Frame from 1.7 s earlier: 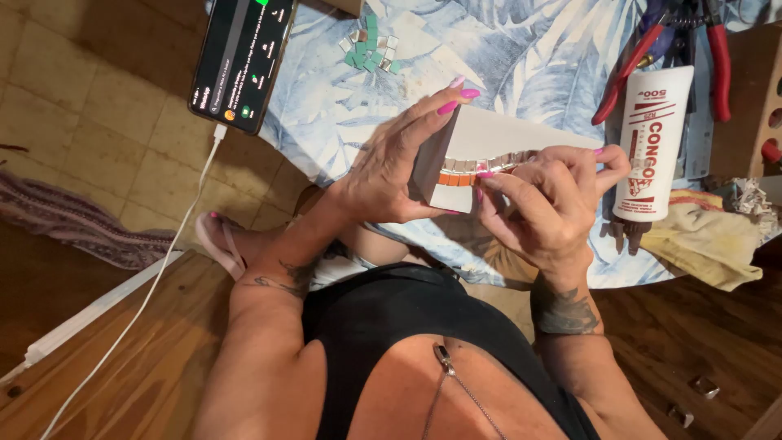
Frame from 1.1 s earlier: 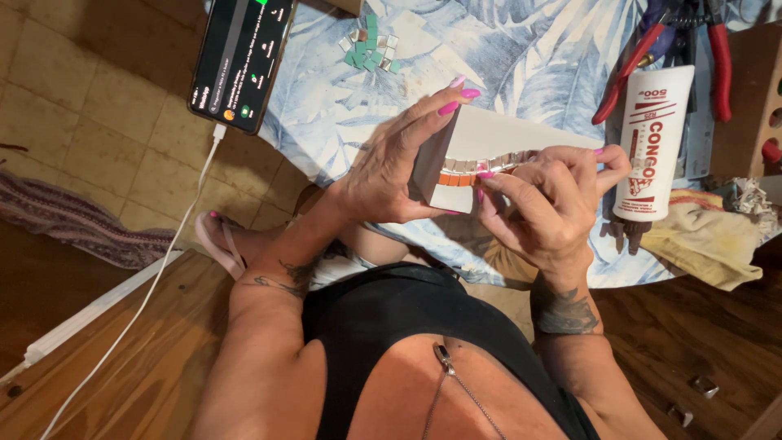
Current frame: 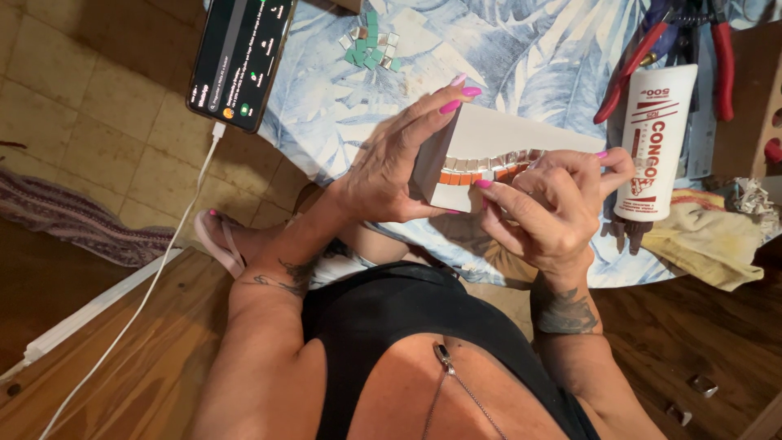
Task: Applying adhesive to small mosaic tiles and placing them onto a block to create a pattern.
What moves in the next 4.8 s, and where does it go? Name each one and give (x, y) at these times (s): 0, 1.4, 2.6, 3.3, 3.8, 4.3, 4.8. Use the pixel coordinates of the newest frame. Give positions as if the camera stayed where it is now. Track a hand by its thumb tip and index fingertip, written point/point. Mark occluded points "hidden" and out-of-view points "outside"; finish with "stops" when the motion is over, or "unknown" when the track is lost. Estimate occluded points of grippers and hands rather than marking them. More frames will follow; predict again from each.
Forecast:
white glue bottle with brown nozzle: (653, 148) (653, 148) (653, 148) (678, 155) outside outside outside
pale block with mosaic wave pattern: (501, 159) (496, 150) (518, 159) stops
small orange mosaic tile: (477, 180) (502, 164) (501, 316) (507, 314) (564, 294) stops
left hand: (472, 214)/(455, 109) (471, 204)/(452, 90) (498, 311)/(493, 297) (510, 322)/(504, 311) (567, 299)/(550, 288) (569, 293)/(552, 282) (569, 300)/(551, 291)
right hand: (487, 183)/(486, 186) (505, 171)/(521, 156) (517, 342)/(517, 331) (651, 193)/(693, 168) outside outside outside

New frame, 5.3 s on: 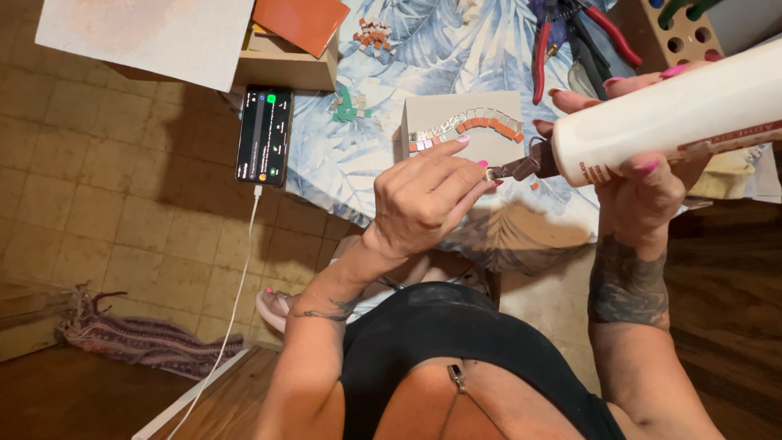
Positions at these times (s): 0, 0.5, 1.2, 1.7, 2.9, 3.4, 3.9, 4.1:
white glue bottle with brown nozzle: (674, 119) (675, 132) (578, 110) stops
small orange mosaic tile: (490, 174) (492, 180) (468, 212) (469, 194) (472, 196) (478, 161) (440, 134) (436, 131)
left hand: (494, 177)/(480, 175) (499, 182)/(480, 187) (462, 213)/(466, 218) (462, 196)/(472, 199) (468, 196)/(483, 201) (468, 236)/(492, 205) (439, 189)/(370, 93) (442, 187)/(379, 94)
right hand: (645, 158)/(663, 81) (619, 171)/(687, 94) (558, 129)/(606, 100) (472, 206)/(484, 189) (468, 195)/(484, 181) (483, 159)/(494, 150) (441, 137)/(450, 123) (436, 131)/(444, 119)

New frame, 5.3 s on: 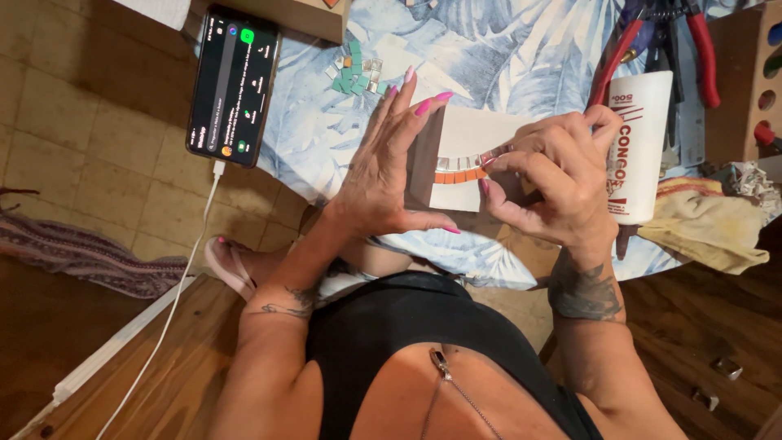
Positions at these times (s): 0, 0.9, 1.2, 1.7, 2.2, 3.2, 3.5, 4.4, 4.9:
right hand: (482, 173)/(497, 162) (482, 173)/(497, 162) (483, 176)/(498, 162) (484, 187)/(492, 171) (485, 184)/(493, 171) (488, 184)/(496, 173) (486, 186)/(492, 172) stops

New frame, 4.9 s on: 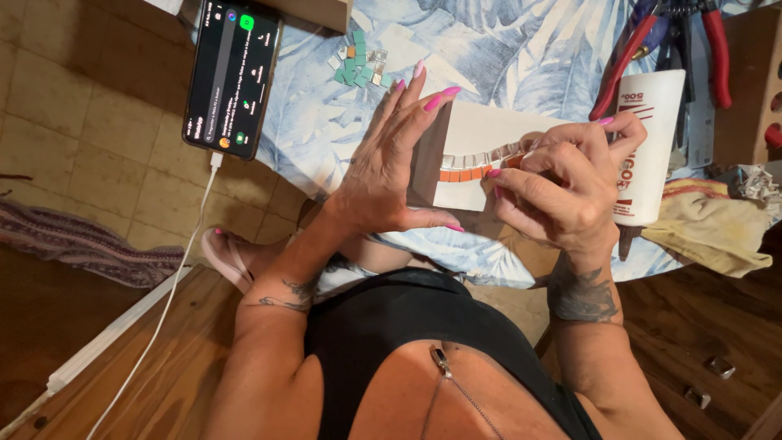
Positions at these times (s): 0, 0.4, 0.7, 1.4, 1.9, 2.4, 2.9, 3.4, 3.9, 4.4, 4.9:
white glue bottle with brown nozzle: (648, 150) (648, 150) (648, 150) (648, 150) (648, 150) (648, 150) (648, 150) (648, 150) (640, 141) outside outside
pale block with mosaic wave pattern: (499, 156) (509, 160) (525, 178) (533, 181) (516, 181) (582, 283) stops
small orange mosaic tile: hidden (515, 175) (515, 175) (515, 175) (517, 176) (544, 200) (544, 339) (560, 334) (572, 329) (657, 295) (662, 307)
left hand: (473, 226)/(438, 104) (474, 217)/(436, 99) (462, 233)/(432, 120) (464, 227)/(438, 125) (465, 214)/(433, 112) (463, 257)/(436, 103) (534, 323)/(532, 279) (547, 318)/(553, 305) (551, 309)/(562, 295) (629, 263)/(625, 245) (627, 270)/(626, 264)
right hand: (489, 191)/(497, 171) (553, 199)/(565, 172) (569, 175)/(567, 167) (561, 168)/(558, 163) (517, 175)/(522, 166) (549, 192)/(556, 184) (538, 318)/(576, 332) (571, 307)/(585, 299) (615, 185)/(659, 169) outside outside

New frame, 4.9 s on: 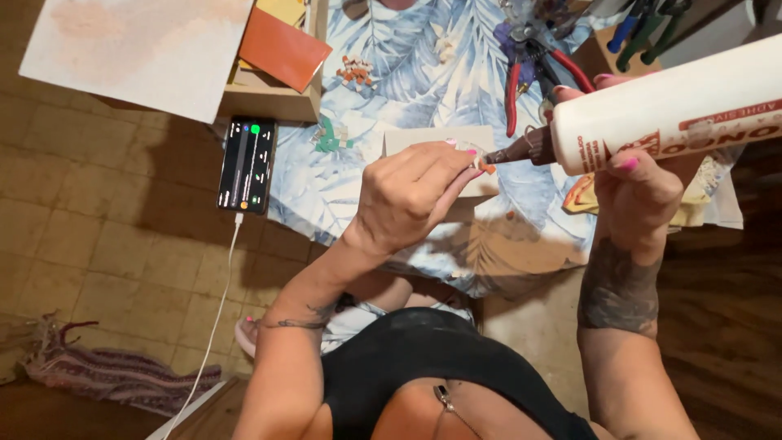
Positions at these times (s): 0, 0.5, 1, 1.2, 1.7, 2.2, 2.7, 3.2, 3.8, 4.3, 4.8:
white glue bottle with brown nozzle: (672, 112) (662, 113) (661, 120) (661, 127) (536, 153) (521, 143) stops
small orange mosaic tile: (480, 163) (474, 165) (472, 164) (475, 169) (483, 242) (468, 212) (467, 212) (440, 169) (423, 163) stops
left hand: (477, 165)/(472, 160) (473, 168)/(468, 161) (470, 167)/(465, 164) (478, 176)/(469, 169) (482, 251)/(482, 243) (458, 212)/(465, 222) (462, 213)/(468, 222) (428, 238)/(421, 219) (350, 176)/(348, 137) (349, 174)/(352, 138) (350, 173)/(355, 139)
right hand: (615, 156)/(623, 87) (600, 154)/(612, 90) (589, 165)/(624, 94) (581, 167)/(634, 93) (525, 193)/(549, 146) (509, 221)/(513, 215) (473, 205)/(469, 208) (442, 164)/(442, 164) (425, 159)/(424, 159) stops

